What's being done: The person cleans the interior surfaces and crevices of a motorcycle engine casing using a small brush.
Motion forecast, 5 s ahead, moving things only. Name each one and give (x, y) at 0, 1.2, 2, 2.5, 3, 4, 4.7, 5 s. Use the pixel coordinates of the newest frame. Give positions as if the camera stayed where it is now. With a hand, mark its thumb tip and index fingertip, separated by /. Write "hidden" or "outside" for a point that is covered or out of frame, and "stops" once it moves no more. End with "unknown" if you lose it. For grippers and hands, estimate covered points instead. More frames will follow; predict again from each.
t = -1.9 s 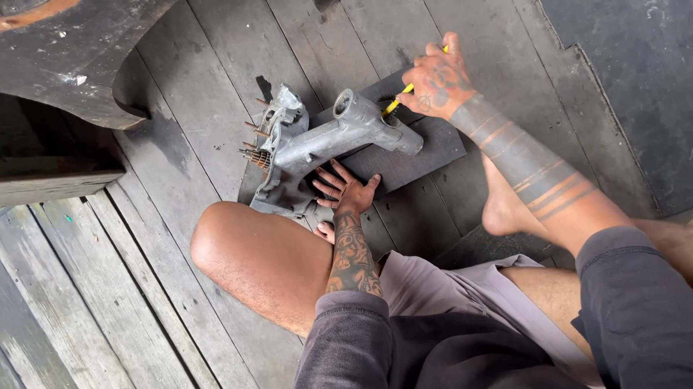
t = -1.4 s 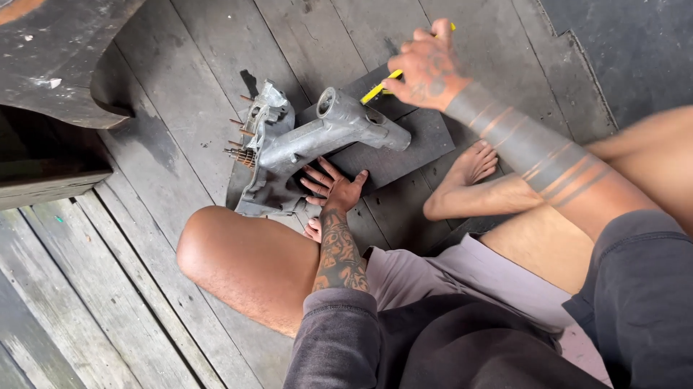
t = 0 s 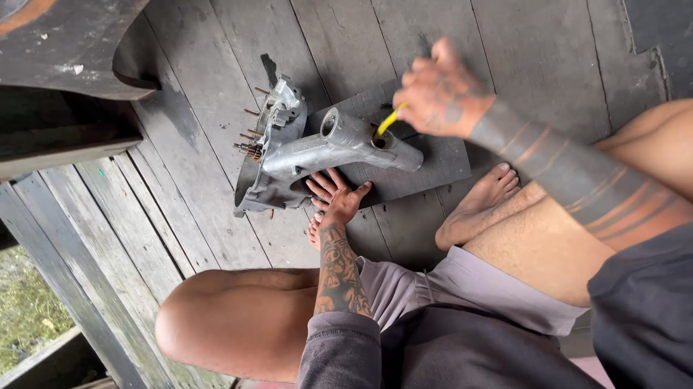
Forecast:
small yellow wire brush with curved handle: (397, 111) (445, 92) (438, 102) (417, 122) (400, 143) (411, 140) (415, 140) (405, 135)
right hand: (405, 104)/(409, 105) (441, 98)/(447, 84) (437, 110)/(445, 106) (425, 125)/(435, 122) (414, 139)/(424, 137) (425, 138)/(435, 135) (427, 139)/(437, 136) (420, 137)/(427, 132)

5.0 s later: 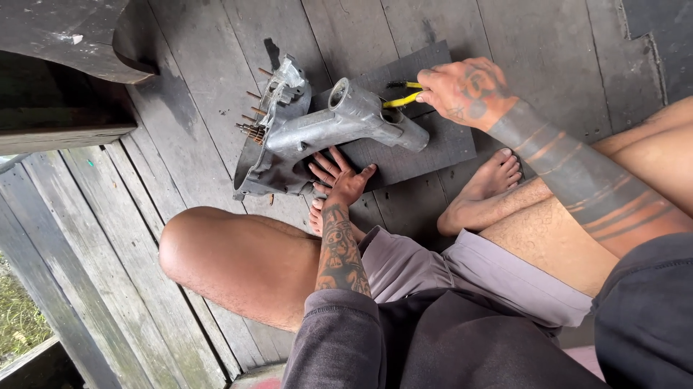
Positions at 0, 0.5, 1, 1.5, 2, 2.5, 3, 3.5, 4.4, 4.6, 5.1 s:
small yellow wire brush with curved handle: (415, 97) (412, 114) (400, 116) (405, 112) (406, 116) (421, 119) (445, 127) (407, 119) (425, 116) (407, 112) (422, 112)
right hand: (430, 98)/(437, 93) (417, 112)/(430, 113) (411, 109)/(432, 111) (413, 113)/(415, 102) (417, 115)/(425, 119) (426, 118)/(428, 115) (454, 137)/(441, 121) (431, 124)/(412, 110) (452, 112)/(433, 115) (436, 111)/(418, 113) (447, 109)/(430, 110)

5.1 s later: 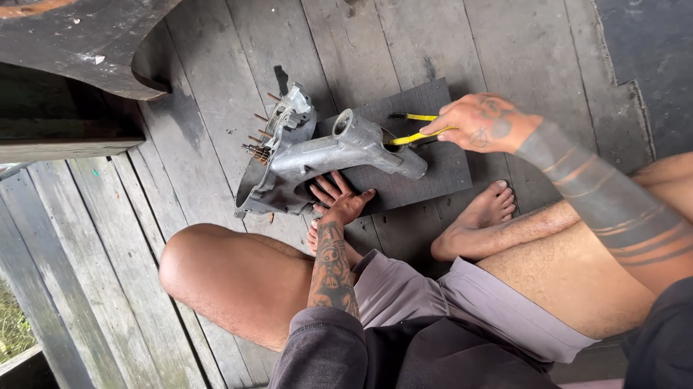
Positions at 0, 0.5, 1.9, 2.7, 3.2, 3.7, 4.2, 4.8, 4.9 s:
small yellow wire brush with curved handle: (416, 136) (403, 135) (403, 133) (411, 136) (416, 127) (410, 133) (399, 132) (414, 130) (395, 135)
right hand: (440, 135)/(424, 135) (428, 139)/(413, 135) (420, 138)/(407, 131) (434, 139)/(418, 133) (439, 126)/(423, 123) (433, 134)/(420, 131) (427, 134)/(413, 133) (434, 134)/(421, 129) (422, 138)/(409, 135)

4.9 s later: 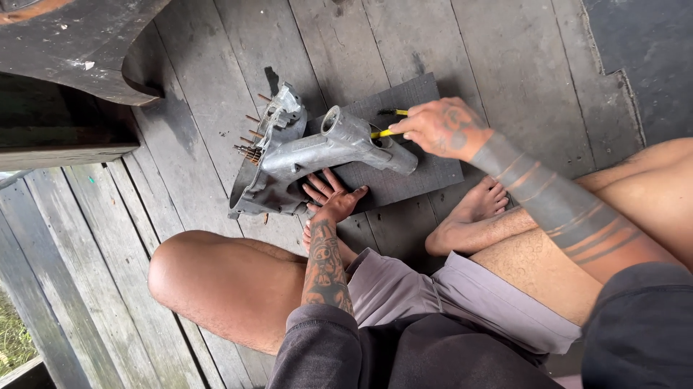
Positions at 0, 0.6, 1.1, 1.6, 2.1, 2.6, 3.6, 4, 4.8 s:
small yellow wire brush with curved handle: (387, 133) (402, 125) (394, 130) (412, 126) (392, 127) (400, 130) (395, 124) (395, 125) (409, 123)
right hand: (413, 135)/(400, 132) (423, 129)/(408, 124) (416, 134)/(404, 128) (434, 127)/(420, 121) (412, 133)/(401, 125) (419, 134)/(407, 127) (418, 126)/(403, 120) (415, 130)/(404, 122) (428, 124)/(417, 118)

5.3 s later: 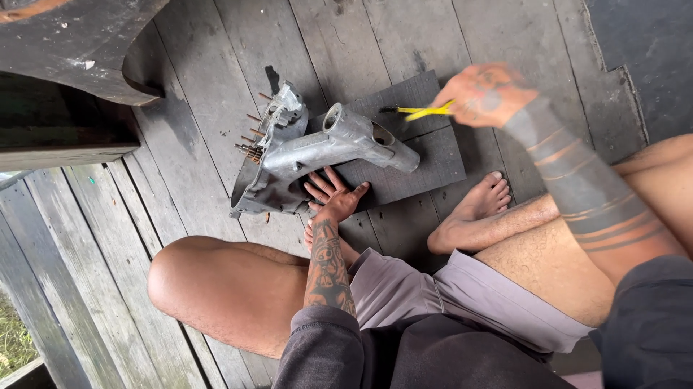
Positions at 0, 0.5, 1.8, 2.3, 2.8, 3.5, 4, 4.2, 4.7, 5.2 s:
small yellow wire brush with curved handle: (430, 110) (442, 81) (406, 115) (403, 116) (389, 135) (400, 122) (398, 121) (391, 127) hidden hidden
right hand: (444, 116)/(429, 114) (462, 82)/(453, 84) (414, 118)/(421, 114) (417, 118)/(425, 114) (396, 134)/(398, 131) (411, 123)/(415, 121) (404, 124)/(406, 121) (399, 127)/(400, 127) (381, 137)/(378, 141) (381, 137)/(383, 140)

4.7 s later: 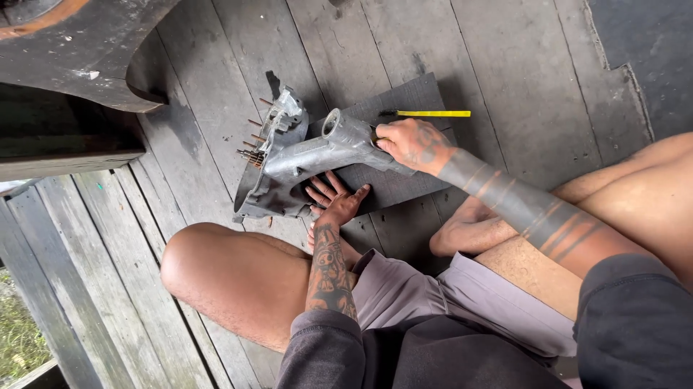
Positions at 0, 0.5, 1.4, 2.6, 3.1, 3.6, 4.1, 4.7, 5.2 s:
small yellow wire brush with curved handle: hidden hidden (399, 125) (403, 130) (397, 131) (402, 130) (408, 127) (418, 120) (410, 117)
right hand: (382, 140)/(380, 144) (382, 140)/(385, 143) (408, 127)/(410, 125) (422, 127)/(417, 128) (411, 128)/(407, 127) (415, 133)/(408, 127) (421, 126)/(415, 124) (431, 121)/(426, 118) (421, 123)/(419, 121)

